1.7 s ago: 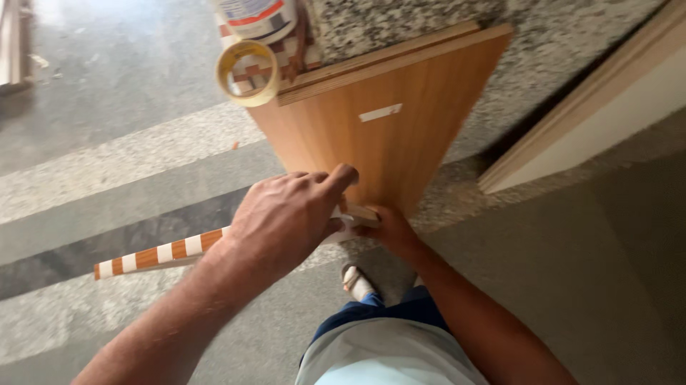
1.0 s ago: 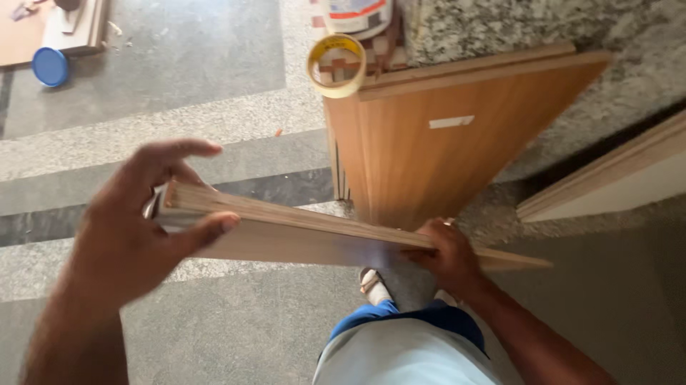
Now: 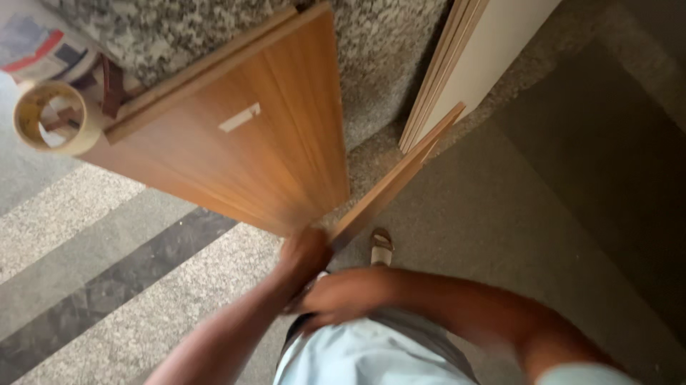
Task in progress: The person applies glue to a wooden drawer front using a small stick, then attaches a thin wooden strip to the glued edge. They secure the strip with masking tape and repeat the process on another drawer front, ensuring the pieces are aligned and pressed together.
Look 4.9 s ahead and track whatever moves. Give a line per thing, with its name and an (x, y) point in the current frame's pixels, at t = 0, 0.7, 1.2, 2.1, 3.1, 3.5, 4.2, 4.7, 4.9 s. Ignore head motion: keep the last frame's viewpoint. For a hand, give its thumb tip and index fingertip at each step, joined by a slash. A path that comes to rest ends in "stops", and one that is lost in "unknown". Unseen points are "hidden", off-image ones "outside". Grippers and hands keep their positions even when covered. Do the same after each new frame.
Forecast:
wooden drawer front with long white label: (359, 217) (339, 218) (317, 211) (285, 206) (281, 201) (281, 191) (285, 204) stops
left hand: (335, 242)/(327, 244) (278, 301)/(272, 287) (278, 249)/(268, 240) (242, 239)/(220, 232) (188, 264)/(107, 258) (295, 218)/(263, 166) (179, 264)/(94, 258) (227, 253)/(161, 220) (228, 251)/(159, 218)
right hand: (328, 354)/(329, 307) (367, 221)/(407, 156) (310, 231)/(334, 173) (292, 204)/(309, 164) (291, 185)/(299, 149) (295, 189)/(293, 151) (292, 195)/(288, 155) (338, 211)/(314, 154) (396, 145)/(413, 88)

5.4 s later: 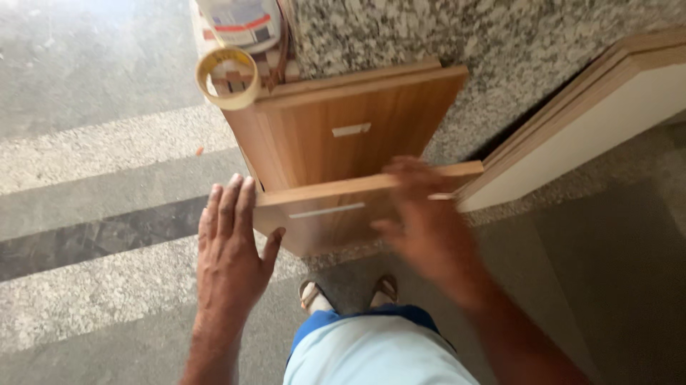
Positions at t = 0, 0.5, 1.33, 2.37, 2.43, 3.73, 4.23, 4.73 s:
small flat glue-spreading stick: hidden outside outside outside (182, 5) (274, 250) (319, 252) (387, 230)
left hand: (281, 232)/(246, 184) (231, 95)/(209, 40) outside (171, 21)/outside (168, 30)/(180, 7) (286, 294)/(267, 272) (330, 289)/(307, 268) (389, 283)/(371, 252)
right hand: (385, 229)/(398, 174) (427, 167)/(439, 150) (417, 173)/(441, 154) (420, 171)/(442, 156) (422, 174)/(440, 159) (422, 192)/(437, 180) (414, 197)/(431, 182) (409, 200)/(426, 184)

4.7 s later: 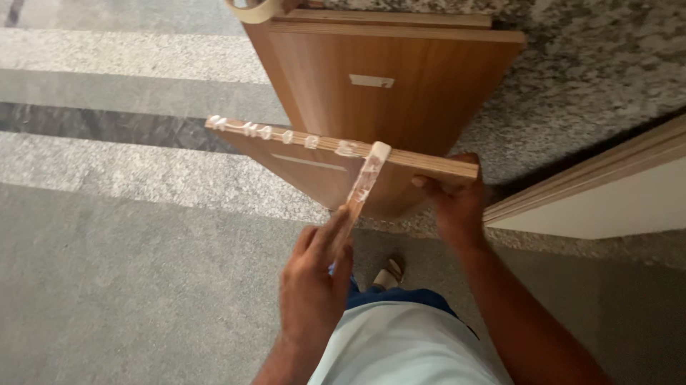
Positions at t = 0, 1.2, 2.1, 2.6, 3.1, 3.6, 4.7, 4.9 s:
wooden drawer front with long white label: (343, 174) (356, 179) (360, 179) (361, 179) (362, 179) (358, 179) stops
small flat glue-spreading stick: (359, 192) (254, 166) (287, 178) (189, 133) (276, 147) (260, 164) (257, 160) (342, 160)
left hand: (346, 244)/(339, 208) (249, 212)/(245, 186) (273, 220)/(264, 194) (187, 168)/(180, 150) (260, 183)/(257, 158) (260, 210)/(252, 189) (256, 202)/(249, 183) (320, 206)/(317, 181)

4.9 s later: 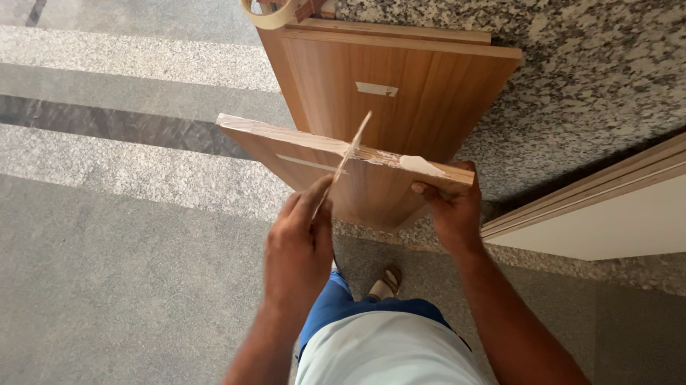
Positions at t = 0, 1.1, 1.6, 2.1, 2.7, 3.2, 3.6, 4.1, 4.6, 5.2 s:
wooden drawer front with long white label: (354, 183) (348, 185) (345, 181) (343, 179) (340, 180) (340, 180) (339, 178) (337, 181) (337, 180) (350, 180)
small flat glue-spreading stick: (344, 161) (316, 155) (409, 190) (376, 192) (360, 165) (427, 201) (440, 216) (440, 207) (379, 188) (320, 157)
left hand: (321, 205)/(319, 181) (299, 193)/(299, 168) (373, 242)/(376, 210) (366, 245)/(361, 215) (341, 206)/(340, 176) (397, 255)/(399, 224) (408, 265)/(408, 230) (408, 265)/(415, 221) (370, 240)/(367, 204) (329, 205)/(317, 179)
right hand: (417, 185)/(439, 176) (414, 188)/(435, 178) (415, 186)/(432, 177) (409, 185)/(427, 174) (406, 190)/(424, 177) (407, 186)/(424, 173) (406, 185)/(427, 168) (404, 188)/(422, 173) (406, 187)/(423, 174) (414, 184)/(434, 172)

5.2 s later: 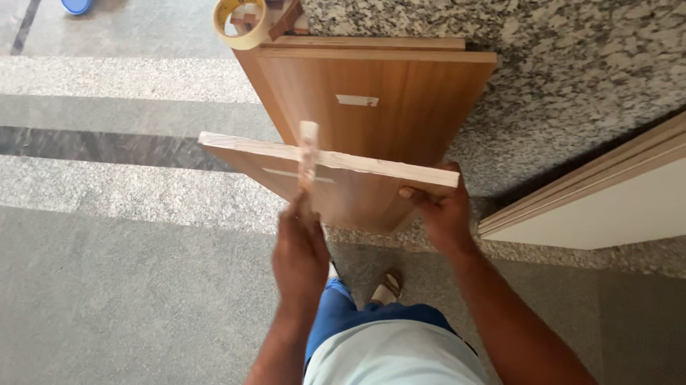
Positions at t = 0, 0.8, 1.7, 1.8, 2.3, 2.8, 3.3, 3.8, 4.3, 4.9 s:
wooden drawer front with long white label: (340, 190) (343, 189) (349, 192) (349, 190) (350, 190) (351, 191) (350, 192) (346, 190) (352, 190) (356, 193)
small flat glue-spreading stick: (307, 171) (348, 188) (194, 172) (231, 172) (250, 176) (183, 173) (166, 126) outside hidden hidden
left hand: (319, 218)/(306, 194) (322, 237)/(317, 213) (202, 218)/(193, 194) (213, 219)/(210, 193) (228, 218)/(223, 200) (187, 213)/(175, 191) (160, 159)/(132, 138) outside outside (278, 154)/(197, 134)
right hand: (404, 190)/(423, 177) (406, 187)/(423, 175) (410, 187)/(426, 179) (410, 188)/(425, 180) (411, 190)/(425, 183) (412, 186)/(428, 177) (411, 185)/(430, 176) (414, 187)/(427, 181) (424, 191)/(439, 183) (437, 188)/(444, 182)

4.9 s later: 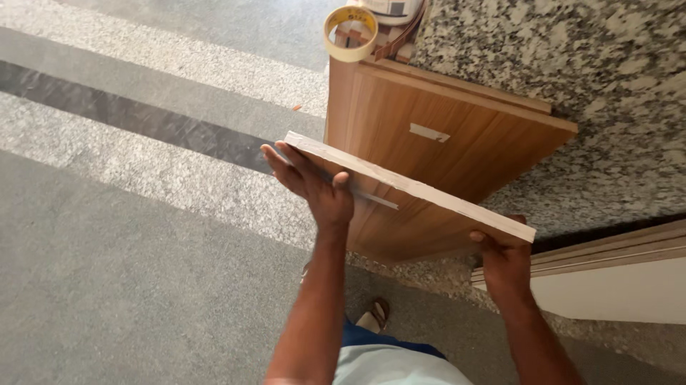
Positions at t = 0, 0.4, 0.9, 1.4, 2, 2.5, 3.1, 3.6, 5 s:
wooden drawer front with long white label: (402, 219) (404, 222) (394, 213) (392, 212) (390, 199) (384, 204) (383, 208) (387, 206) (385, 224)
left hand: (349, 165)/(269, 127) (395, 183)/(320, 137) (429, 200)/(369, 128) (425, 225)/(375, 172) (456, 208)/(388, 164) (468, 217)/(392, 177) (510, 252)/(459, 185) (434, 228)/(403, 166) (376, 235)/(366, 165)
right hand: (471, 230)/(479, 226) (467, 226)/(468, 220) (459, 214)/(466, 208) (455, 214)/(456, 206) (466, 220)/(462, 208) (461, 232)/(452, 213) (458, 228)/(447, 201) (450, 223)/(448, 211) (456, 253)/(454, 243)

